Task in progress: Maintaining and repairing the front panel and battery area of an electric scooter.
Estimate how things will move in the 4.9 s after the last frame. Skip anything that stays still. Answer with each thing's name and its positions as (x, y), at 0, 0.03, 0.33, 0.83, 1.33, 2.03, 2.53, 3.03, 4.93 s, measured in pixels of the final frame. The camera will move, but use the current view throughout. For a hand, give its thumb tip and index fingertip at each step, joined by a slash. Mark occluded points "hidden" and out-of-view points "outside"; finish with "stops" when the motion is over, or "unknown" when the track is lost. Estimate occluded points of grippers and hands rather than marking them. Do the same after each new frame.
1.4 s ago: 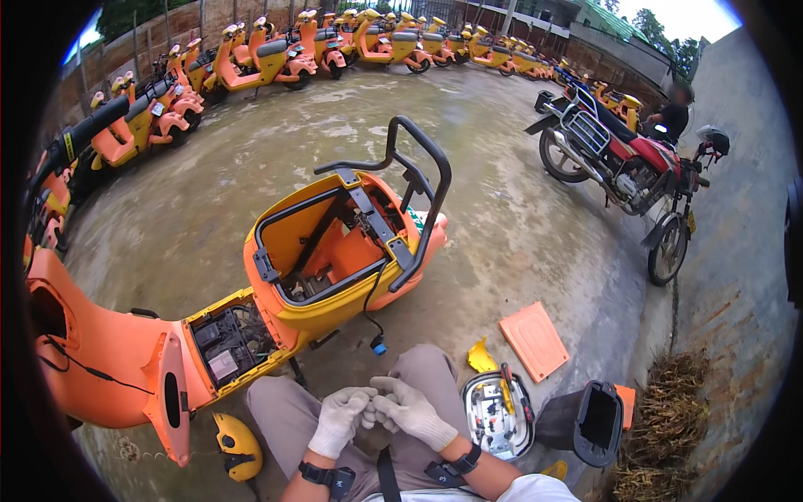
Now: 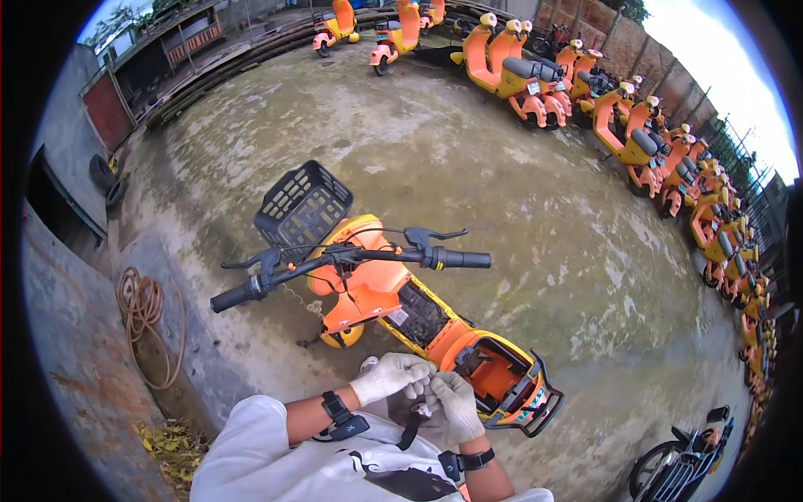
orange scooter front panel cover: (364, 305) (364, 305) (364, 305) (364, 305) (364, 305) (364, 305) (372, 304) (370, 313) (350, 350)
left hand: (424, 369)/(430, 373) (425, 366)/(431, 371) (414, 348)/(420, 353) (370, 326)/(378, 330) (367, 315)/(379, 318) (349, 312)/(352, 317) (349, 309)/(346, 301) (348, 314)/(347, 315) (336, 327)/(335, 327)
right hand: (435, 381)/(432, 382) (436, 380)/(433, 380) (425, 360)/(418, 360) (379, 341)/(375, 337) (384, 333)/(377, 327) (390, 334)/(385, 328) (390, 331)/(385, 326) (387, 323)/(382, 319) (344, 282)/(340, 283)

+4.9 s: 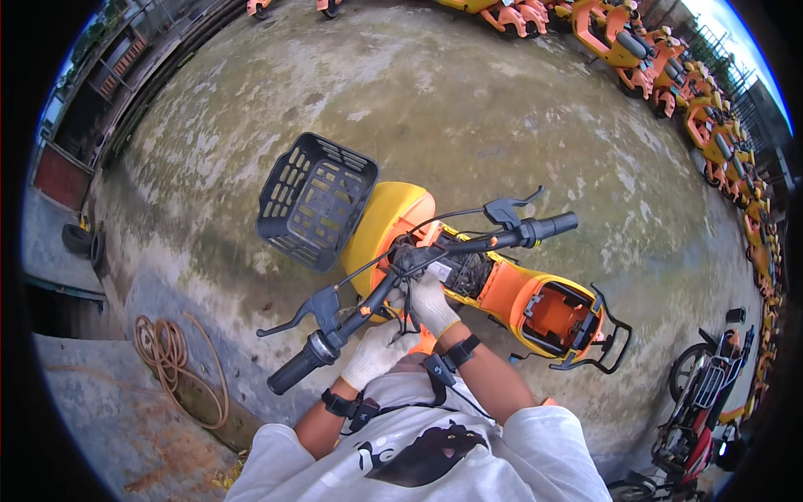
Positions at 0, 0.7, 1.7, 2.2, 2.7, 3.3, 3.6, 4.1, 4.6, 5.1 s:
orange scooter front panel cover: (419, 339) (412, 344) (403, 344) (413, 332) (410, 335) stops
left hand: (416, 337)/(411, 333) (400, 324)/(398, 319) (385, 319)/(386, 318) (401, 329)/(396, 324) stops

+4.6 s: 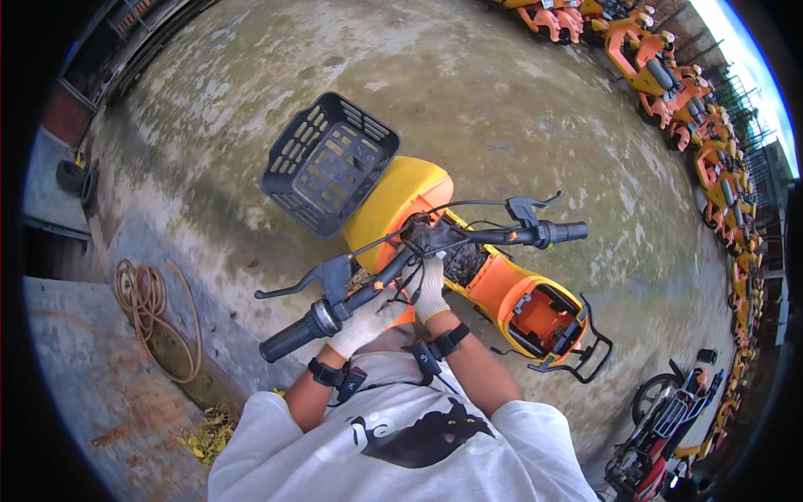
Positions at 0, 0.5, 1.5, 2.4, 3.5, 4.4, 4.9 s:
orange scooter front panel cover: (404, 316) (403, 320) (435, 295) (512, 330) stops
left hand: (400, 307)/(395, 300) (402, 307)/(398, 302) (407, 272)/(409, 264) (517, 343)/(519, 336) (549, 366)/(548, 363) (542, 368)/(540, 364) (538, 369)/(538, 364)
right hand: (402, 250)/(404, 254) (402, 259)/(405, 259) (523, 348)/(523, 342) (545, 381)/(538, 371) (554, 381)/(549, 373) (547, 384)/(542, 374) (542, 381)/(535, 373)

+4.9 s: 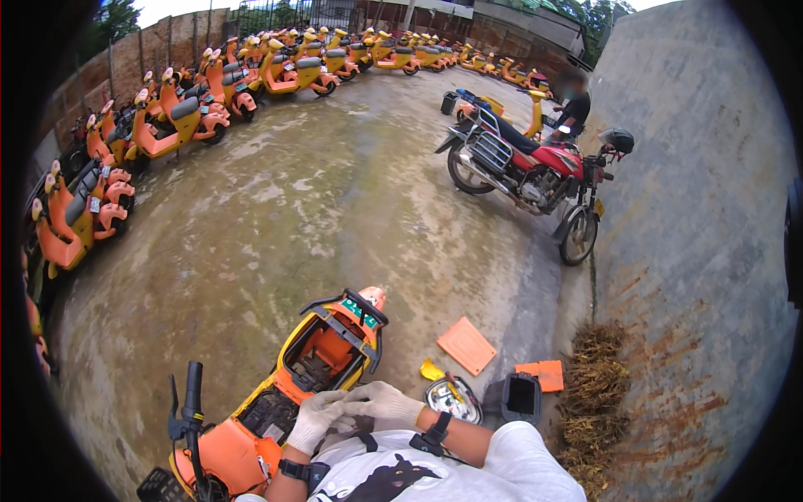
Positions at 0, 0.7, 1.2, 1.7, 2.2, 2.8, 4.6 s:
left hand: (341, 405)/(344, 396) (333, 410)/(341, 401) (328, 409)/(337, 399) (335, 405)/(344, 399) (338, 407)/(347, 400) (322, 405)/(328, 400) (302, 439)/(305, 443)
right hand: (349, 408)/(348, 404) (352, 416)/(349, 407) (353, 406)/(354, 401) (357, 406)/(358, 401) (356, 408)/(358, 402) (376, 396)/(377, 392) (446, 444)/(442, 441)

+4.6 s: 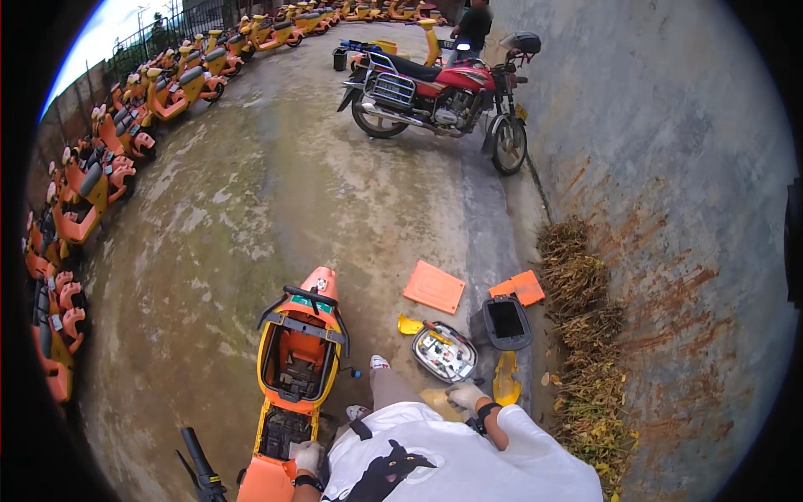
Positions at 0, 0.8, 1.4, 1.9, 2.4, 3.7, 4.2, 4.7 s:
left hand: (319, 446)/(322, 449) (322, 448)/(328, 451) (324, 450)/(330, 455) (322, 449)/(327, 454) (321, 448)/(326, 452) (326, 451)/(333, 454) (327, 456)/(334, 458) (339, 488)/(337, 488)
right hand: (448, 396)/(444, 394) (435, 388)/(433, 384) (435, 385)/(438, 390) (438, 392)/(443, 392) (437, 388)/(452, 385) (435, 381)/(433, 379) (432, 375)/(438, 372) (390, 340)/(392, 342)

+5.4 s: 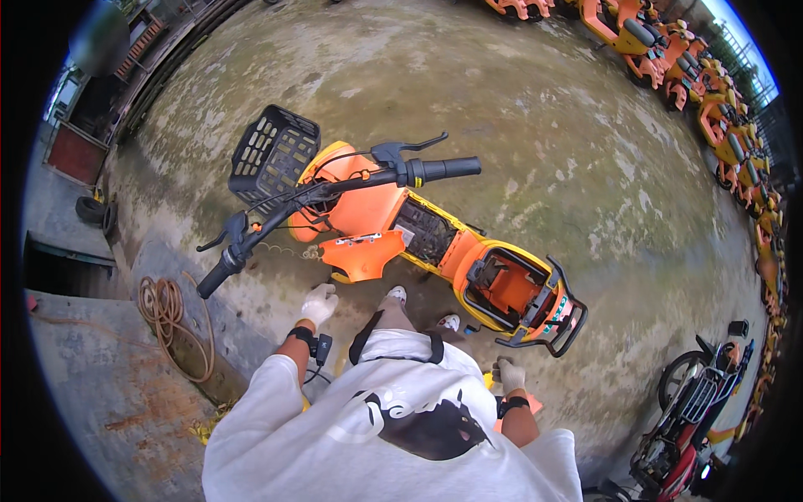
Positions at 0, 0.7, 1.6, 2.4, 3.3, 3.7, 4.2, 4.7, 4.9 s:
curved yellow plastic cover: (488, 379) (488, 379) (488, 379) (488, 379) (513, 393) (463, 382) (454, 349) (437, 318) (442, 315)
left hand: (334, 296)/(330, 286) (361, 269)/(365, 266) (445, 303)/(449, 293) (458, 317)/(466, 286) (458, 349)/(474, 329) (470, 367)/(490, 350) (450, 333)/(458, 321) (420, 306)/(421, 302) (425, 299)/(427, 297)
right hand: (501, 360)/(497, 358) (439, 442)/(436, 439) (457, 433)/(450, 432) (475, 371)/(472, 372) (505, 411)/(503, 405) (487, 409)/(485, 401) (488, 349)/(487, 341) (428, 335)/(458, 284) (428, 328)/(464, 280)

